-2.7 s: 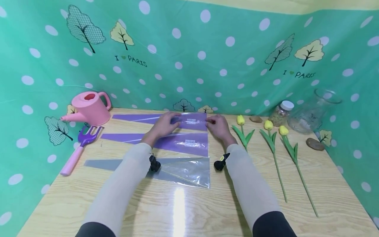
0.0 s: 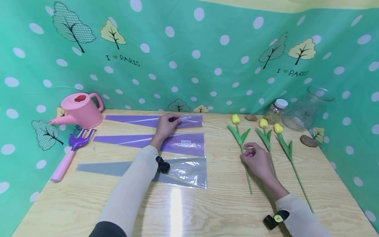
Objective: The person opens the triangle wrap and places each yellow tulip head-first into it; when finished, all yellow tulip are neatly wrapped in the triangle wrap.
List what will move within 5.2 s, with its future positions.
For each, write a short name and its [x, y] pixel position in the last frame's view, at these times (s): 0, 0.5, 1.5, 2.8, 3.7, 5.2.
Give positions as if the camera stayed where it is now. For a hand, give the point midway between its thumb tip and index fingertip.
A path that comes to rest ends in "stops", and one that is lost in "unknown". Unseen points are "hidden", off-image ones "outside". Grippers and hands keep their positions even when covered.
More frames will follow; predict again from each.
yellow artificial tulip: [241, 145] [242, 143] [254, 110] [225, 121] [220, 121] [220, 126]
right hand: [242, 151] [244, 149] [243, 114] [214, 121] [210, 121] [236, 123]

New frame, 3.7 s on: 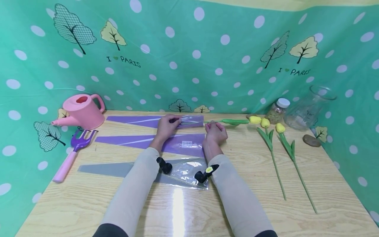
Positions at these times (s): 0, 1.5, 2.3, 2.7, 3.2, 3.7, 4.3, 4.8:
yellow artificial tulip: [221, 121] [221, 126] [217, 123] [213, 122] [207, 123] [206, 124] [205, 121] [196, 122]
right hand: [211, 122] [237, 123] [232, 120] [231, 118] [224, 120] [222, 120] [222, 117] [212, 119]

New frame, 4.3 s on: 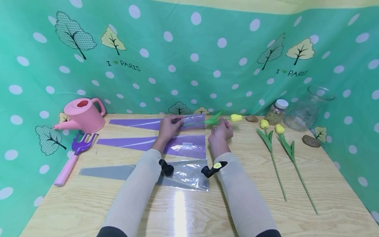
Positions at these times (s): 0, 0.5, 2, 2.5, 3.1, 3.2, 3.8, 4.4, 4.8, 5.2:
yellow artificial tulip: [204, 123] [195, 124] [191, 127] [188, 124] [181, 125] [181, 125] [177, 125] [173, 124] stops
right hand: [221, 119] [211, 121] [223, 127] [220, 122] [209, 122] [209, 122] [204, 124] [198, 123] [208, 123] [210, 136]

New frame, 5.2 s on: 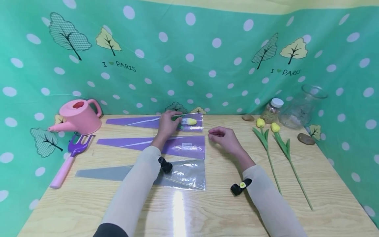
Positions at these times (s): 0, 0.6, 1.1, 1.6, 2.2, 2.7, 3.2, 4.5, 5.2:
yellow artificial tulip: [267, 151] [267, 151] [267, 151] [267, 151] [267, 151] [267, 151] [267, 151] [263, 151] [257, 125]
left hand: [179, 116] [178, 139] [178, 141] stops
right hand: [207, 135] [201, 146] [200, 146] [201, 140] [199, 136] [220, 140] [265, 152] [265, 155] [248, 132]

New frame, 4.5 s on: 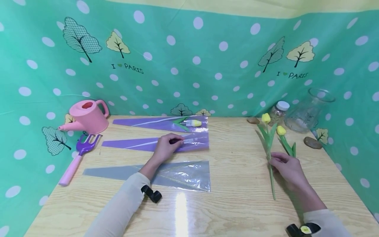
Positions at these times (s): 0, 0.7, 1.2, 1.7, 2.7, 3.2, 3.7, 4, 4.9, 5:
yellow artificial tulip: [269, 154] [263, 127] [247, 129] [236, 133] [229, 137] [226, 143] [226, 142] [226, 143] [224, 141] [223, 140]
right hand: [270, 158] [254, 134] [237, 132] [225, 134] [218, 138] [219, 139] [243, 135] [246, 138] [241, 136] [241, 136]

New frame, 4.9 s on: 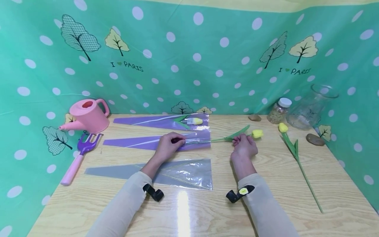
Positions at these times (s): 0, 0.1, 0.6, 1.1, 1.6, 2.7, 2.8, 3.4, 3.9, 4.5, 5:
yellow artificial tulip: [225, 139] [224, 138] [219, 137] [211, 137] [205, 138] [202, 139] [202, 139] [202, 139] [195, 139] [187, 139] [187, 139]
right hand: [243, 134] [242, 134] [239, 134] [229, 135] [221, 136] [237, 133] [236, 135] [234, 138] [227, 138] [218, 140] [219, 139]

